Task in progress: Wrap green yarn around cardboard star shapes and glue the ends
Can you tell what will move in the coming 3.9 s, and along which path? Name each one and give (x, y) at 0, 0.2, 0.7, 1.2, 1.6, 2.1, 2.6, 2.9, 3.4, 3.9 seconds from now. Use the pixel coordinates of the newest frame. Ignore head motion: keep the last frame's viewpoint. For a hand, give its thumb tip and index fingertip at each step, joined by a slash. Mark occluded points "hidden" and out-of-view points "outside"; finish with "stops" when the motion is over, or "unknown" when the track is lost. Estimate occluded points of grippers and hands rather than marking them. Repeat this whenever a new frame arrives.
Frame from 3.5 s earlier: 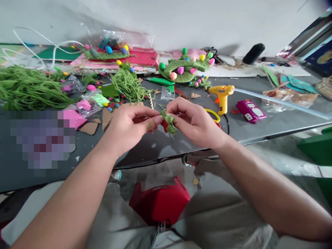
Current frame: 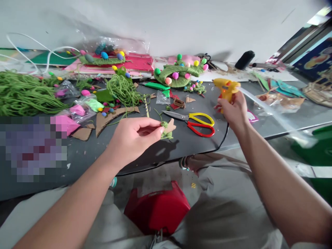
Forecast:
yellow hot glue gun: (227, 89) (224, 95) (220, 126) (211, 130) (211, 130) (212, 131) (224, 120) (230, 105) (224, 106) (219, 106)
left hand: (163, 130)/(163, 128) (162, 128)/(162, 127) (160, 124)/(161, 122) (163, 127)/(163, 124) (163, 126)/(163, 123) (164, 127)/(163, 123) (163, 127)/(163, 125) (165, 131)/(165, 130) (168, 131)/(168, 130) (166, 129)/(165, 127)
right hand: (217, 100)/(220, 97) (213, 104)/(216, 107) (203, 136)/(198, 138) (195, 141)/(199, 148) (194, 142)/(200, 150) (194, 143)/(202, 152) (206, 127)/(204, 129) (216, 109)/(219, 112) (215, 111)/(222, 113) (212, 131)/(216, 137)

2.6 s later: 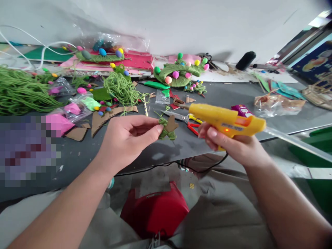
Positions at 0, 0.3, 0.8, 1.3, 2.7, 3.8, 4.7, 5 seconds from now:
yarn-wrapped cardboard star: (168, 128) (169, 131) (172, 132) (170, 129) (166, 126) (172, 142) stops
yellow hot glue gun: (228, 122) (231, 106) (225, 106) (221, 107) stops
left hand: (163, 129)/(162, 126) (164, 132)/(164, 131) (168, 133)/(167, 132) (165, 130)/(165, 128) (160, 135)/(162, 129) (167, 142)/(170, 139) (167, 143)/(171, 141) (168, 145)/(173, 142)
right hand: (208, 129)/(205, 131) (217, 109)/(220, 112) (216, 112)/(223, 114) (214, 132)/(217, 139) (166, 130)/(169, 141) (167, 141)/(171, 137) (167, 144)/(173, 140) (168, 145)/(175, 141)

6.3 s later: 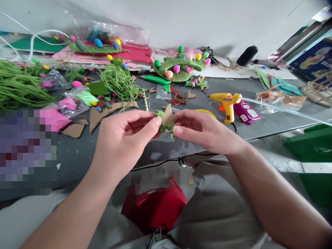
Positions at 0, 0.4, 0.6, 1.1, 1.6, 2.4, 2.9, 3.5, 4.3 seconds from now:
yarn-wrapped cardboard star: (166, 120) (153, 109) (154, 113) (138, 120) (138, 134) (140, 138) (139, 139) (128, 141) (131, 140)
short green yarn strand: (172, 136) (174, 126) (196, 96) (176, 111) (156, 128) (152, 133) (168, 117) hidden hidden
long green yarn strand: (121, 113) (121, 113) (121, 113) (121, 113) (121, 113) (121, 113) (121, 113) (130, 116) (127, 118)
left hand: (161, 120)/(159, 116) (148, 110)/(146, 108) (149, 112)/(147, 111) (136, 120)/(133, 120) (138, 137)/(133, 131) (140, 142)/(138, 136) (140, 142)/(138, 137) (128, 143)/(126, 130) (128, 112)/(132, 108)
right hand: (172, 132)/(171, 126) (183, 115)/(182, 119) (204, 87)/(196, 96) (203, 93)/(200, 94) (158, 129)/(160, 134) (152, 136)/(150, 136) (166, 108)/(160, 100) (138, 120)/(140, 121) (137, 136)/(139, 141)

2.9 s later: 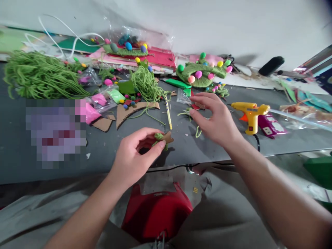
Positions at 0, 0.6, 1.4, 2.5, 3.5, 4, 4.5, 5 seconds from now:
yarn-wrapped cardboard star: (164, 139) (149, 140) (155, 139) stops
short green yarn strand: (190, 120) hidden hidden (192, 127) stops
long green yarn strand: (145, 112) (152, 116) (158, 118) (175, 112) (180, 127) (226, 131) (225, 142) (221, 124)
left hand: (166, 143)/(164, 137) (153, 142)/(151, 129) (159, 112)/(161, 108) (149, 108)/(150, 102) (149, 110)/(147, 99) (152, 109)/(147, 101) (151, 111)/(145, 100) (151, 114)/(146, 101)
right hand: (192, 112)/(187, 103) (160, 121)/(161, 122) (169, 136)/(170, 141) (195, 130)/(196, 127) (198, 132)/(204, 137) (226, 109)/(215, 119) (231, 144)/(242, 150) (232, 106)/(223, 126)

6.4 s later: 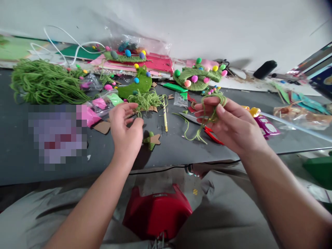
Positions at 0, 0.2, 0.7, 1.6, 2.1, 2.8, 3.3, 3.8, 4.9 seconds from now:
yarn-wrapped cardboard star: (153, 140) (153, 140) (153, 140) (153, 140) (153, 140) (153, 140) (153, 140) (153, 140) (159, 136)
long green yarn strand: (214, 105) (213, 105) (199, 102) (222, 104) (169, 122) (194, 117) (180, 122) (193, 120) (191, 118)
left hand: (140, 118)/(138, 106) (152, 122)/(155, 106) (181, 127)/(183, 125) (143, 119)/(152, 116) (154, 121)/(161, 107) (160, 112)/(161, 110) (179, 121)/(173, 120) (141, 112)/(146, 99) (160, 136)/(157, 128)
right hand: (217, 105)/(205, 102) (217, 104)/(204, 92) (206, 95)/(191, 82) (212, 106)/(216, 103) (178, 121)/(176, 102) (202, 106)/(200, 111) (176, 134)/(170, 120) (198, 116)/(200, 122) (170, 137)/(170, 139)

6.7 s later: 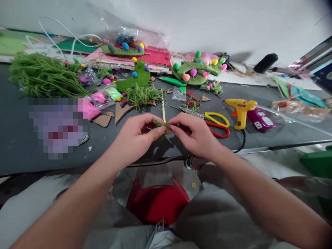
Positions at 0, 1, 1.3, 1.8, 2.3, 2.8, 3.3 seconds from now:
yarn-wrapped cardboard star: (163, 128) (160, 127) (166, 138) (166, 140) (164, 130) (170, 142) (164, 129)
left hand: (168, 129)/(167, 129) (165, 125)/(162, 128) (173, 140)/(170, 143) (171, 142)/(166, 148) (170, 128)/(166, 131) (175, 145)/(169, 150) (173, 128)/(167, 132)
right hand: (172, 127)/(167, 128) (171, 130)/(166, 131) (175, 132)/(167, 135) (172, 132)/(170, 135) stops

